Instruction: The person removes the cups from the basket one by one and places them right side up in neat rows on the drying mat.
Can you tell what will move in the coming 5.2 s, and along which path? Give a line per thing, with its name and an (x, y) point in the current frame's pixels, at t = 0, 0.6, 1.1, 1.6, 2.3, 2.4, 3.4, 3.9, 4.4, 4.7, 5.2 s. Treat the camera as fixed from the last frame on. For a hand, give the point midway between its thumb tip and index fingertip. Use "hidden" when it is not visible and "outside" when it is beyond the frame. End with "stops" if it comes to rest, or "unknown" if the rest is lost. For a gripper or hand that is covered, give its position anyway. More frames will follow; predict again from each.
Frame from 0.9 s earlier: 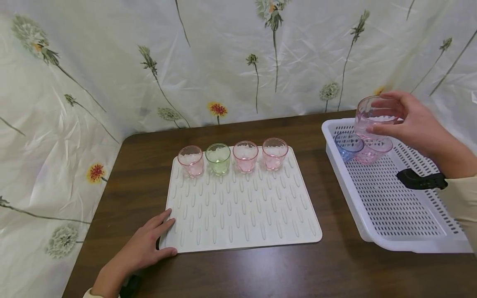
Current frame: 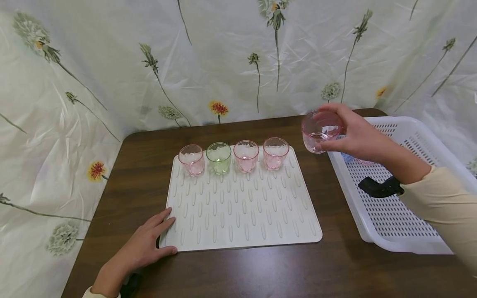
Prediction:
pink translucent cup: (320, 132) (285, 144) (261, 153) (239, 168) (212, 179) (210, 178) (203, 188) stops
right hand: (322, 129) (290, 144) (266, 153) (245, 168) (219, 177) (217, 177) (211, 184) (210, 185) (211, 186) (212, 186) (218, 180)

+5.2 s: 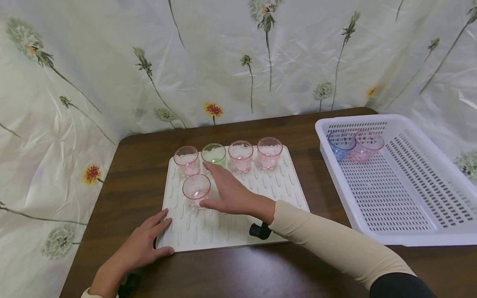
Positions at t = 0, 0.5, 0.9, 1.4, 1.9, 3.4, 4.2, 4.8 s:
right hand: (213, 180) (242, 167) (289, 148) (344, 130) (369, 130) (369, 140) (369, 140) (377, 136)

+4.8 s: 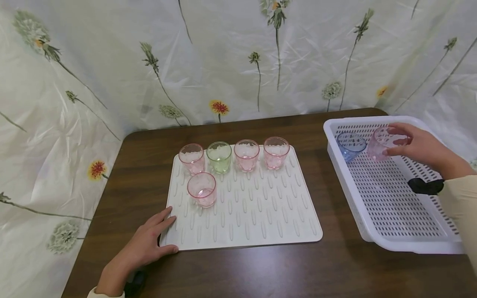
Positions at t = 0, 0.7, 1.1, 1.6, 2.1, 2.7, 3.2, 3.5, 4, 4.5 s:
pink translucent cup: (385, 143) (395, 128) (388, 118) (355, 118) (310, 127) (271, 142) (238, 147) (231, 152) (234, 169) (234, 182)
right hand: (388, 138) (398, 123) (391, 113) (357, 115) (315, 125) (277, 141) (245, 146) (239, 151) (242, 167) (242, 178)

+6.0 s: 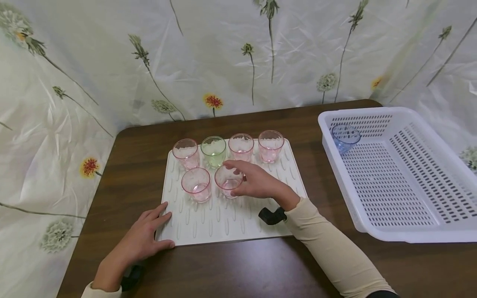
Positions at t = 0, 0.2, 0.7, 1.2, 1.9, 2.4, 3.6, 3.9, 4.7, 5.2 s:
right hand: (237, 177) (236, 177) (243, 167) (285, 152) (336, 134) (350, 128) (349, 131) (345, 132) stops

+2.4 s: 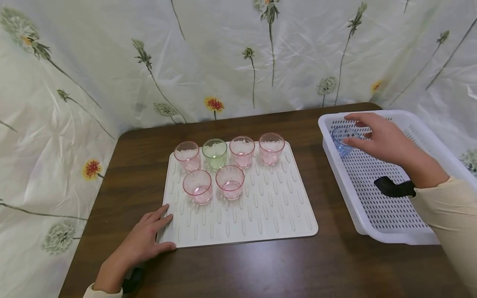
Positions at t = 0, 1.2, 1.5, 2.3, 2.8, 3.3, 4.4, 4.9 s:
blue translucent cup: (344, 142) (344, 142) (343, 140) (344, 139) (344, 138) (353, 135) (344, 112) (311, 116)
right hand: (350, 131) (349, 133) (345, 134) (344, 137) (343, 137) (356, 130) (348, 108) (320, 113)

